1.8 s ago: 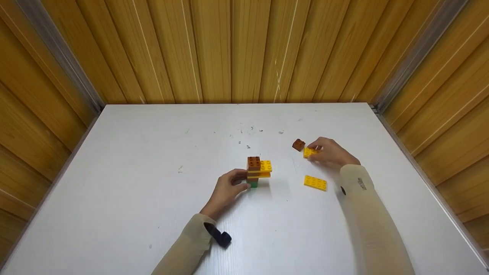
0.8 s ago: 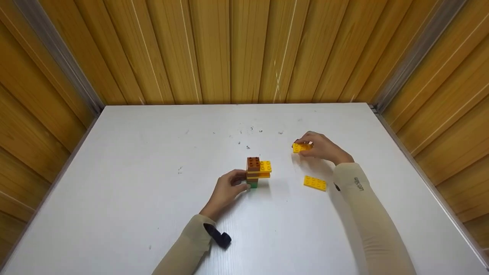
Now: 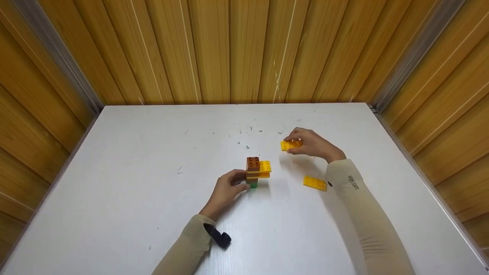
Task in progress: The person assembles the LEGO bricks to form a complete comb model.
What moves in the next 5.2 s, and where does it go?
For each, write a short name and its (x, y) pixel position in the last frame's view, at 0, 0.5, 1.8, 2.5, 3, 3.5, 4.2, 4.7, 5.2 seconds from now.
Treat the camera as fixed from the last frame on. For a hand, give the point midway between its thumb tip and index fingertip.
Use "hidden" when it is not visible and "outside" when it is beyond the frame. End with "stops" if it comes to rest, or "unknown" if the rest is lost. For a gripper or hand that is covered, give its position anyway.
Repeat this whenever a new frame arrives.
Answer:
flat yellow LEGO plate: (291, 144) (284, 144) (267, 151) (260, 157) stops
right hand: (290, 149) (283, 149) (266, 156) (259, 162) (258, 164) stops

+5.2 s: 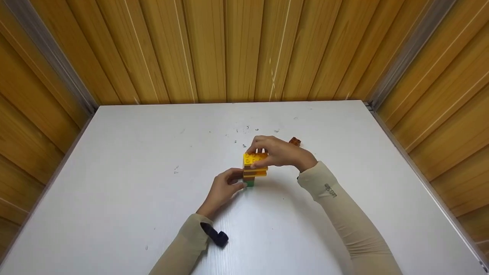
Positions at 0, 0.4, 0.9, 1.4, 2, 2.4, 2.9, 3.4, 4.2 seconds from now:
right hand: (254, 164) (254, 164) (254, 165) (256, 161) (266, 150) (276, 145) (287, 143) (295, 142) (299, 144)

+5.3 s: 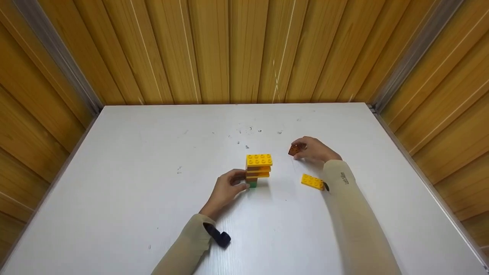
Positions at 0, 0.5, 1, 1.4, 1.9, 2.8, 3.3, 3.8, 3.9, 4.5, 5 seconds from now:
brown square LEGO brick: (295, 150) (295, 151) (294, 152) (291, 151) (288, 148) (280, 142) (273, 142) (265, 146) (264, 148) (257, 153) (255, 155)
right hand: (297, 154) (298, 155) (297, 154) (295, 153) (291, 152) (283, 149) (276, 148) (269, 152) (267, 154) (260, 159) (258, 160)

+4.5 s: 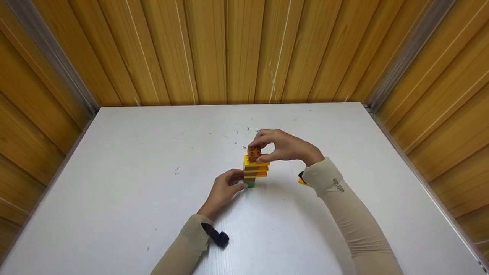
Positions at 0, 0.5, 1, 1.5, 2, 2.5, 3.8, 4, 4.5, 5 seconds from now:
right hand: (257, 158) (256, 160) (255, 160) (256, 161) (256, 161) (256, 161) (262, 159) (268, 158) (281, 162) (292, 165)

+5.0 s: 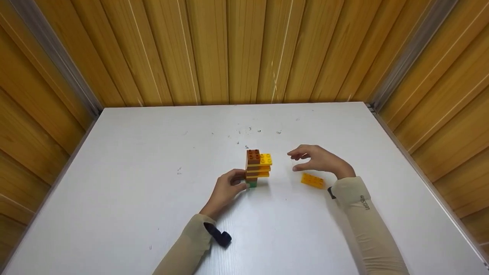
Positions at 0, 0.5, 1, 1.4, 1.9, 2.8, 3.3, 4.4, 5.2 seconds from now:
flat yellow LEGO plate: (313, 180) (313, 180) (313, 180) (313, 179) (310, 176) (303, 172) (298, 167) (291, 151) (279, 144)
right hand: (294, 164) (304, 172) (310, 178) (312, 182) (310, 180) (303, 175) (298, 170) (290, 156) (279, 150)

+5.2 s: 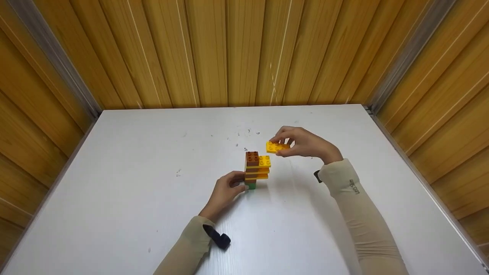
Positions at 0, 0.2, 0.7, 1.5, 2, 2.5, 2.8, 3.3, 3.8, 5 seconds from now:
flat yellow LEGO plate: (278, 147) (274, 147) (269, 148) (260, 152) stops
right hand: (278, 152) (274, 152) (269, 153) (260, 156) stops

